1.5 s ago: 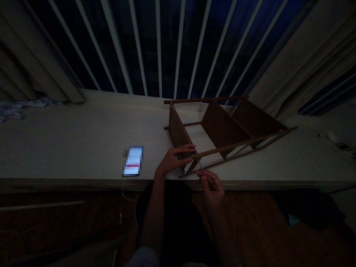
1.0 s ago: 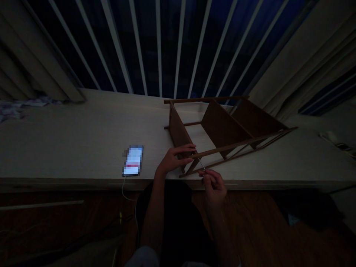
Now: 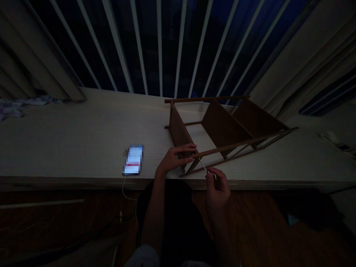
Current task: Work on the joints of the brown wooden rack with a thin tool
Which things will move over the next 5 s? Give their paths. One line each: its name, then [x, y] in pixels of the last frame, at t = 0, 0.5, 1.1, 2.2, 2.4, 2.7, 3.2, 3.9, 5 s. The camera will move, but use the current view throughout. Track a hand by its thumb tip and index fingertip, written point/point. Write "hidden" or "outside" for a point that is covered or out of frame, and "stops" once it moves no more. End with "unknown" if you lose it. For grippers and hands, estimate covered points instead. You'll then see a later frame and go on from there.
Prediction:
right hand: [210, 174]/[210, 171] [209, 174]/[210, 172] [211, 173]/[212, 173] [210, 174]/[206, 176] [210, 174]/[206, 176] [210, 174]/[210, 173] [209, 176]/[204, 173] [205, 177]/[202, 171] [202, 177]/[202, 172]

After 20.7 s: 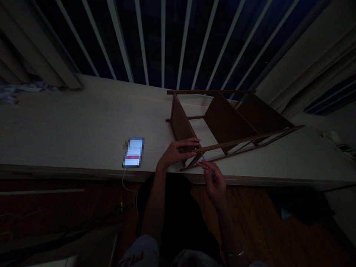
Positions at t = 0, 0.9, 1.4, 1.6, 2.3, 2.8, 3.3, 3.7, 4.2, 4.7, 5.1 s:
right hand: [206, 171]/[202, 164] [205, 170]/[204, 165] [207, 170]/[205, 167] [207, 170]/[205, 167] [208, 169]/[208, 167] [210, 169]/[210, 169] [209, 169]/[206, 169] [209, 168]/[202, 172] [212, 167]/[203, 173] [214, 164]/[203, 172] [215, 165]/[204, 172]

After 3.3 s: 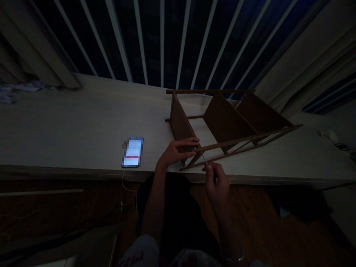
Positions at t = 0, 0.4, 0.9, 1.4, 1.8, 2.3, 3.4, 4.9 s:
right hand: [208, 168]/[206, 168] [209, 168]/[202, 172] [211, 166]/[202, 173] [214, 164]/[202, 172] [214, 165]/[203, 172] [211, 165]/[205, 172] [209, 163]/[201, 172] [209, 161]/[206, 174]

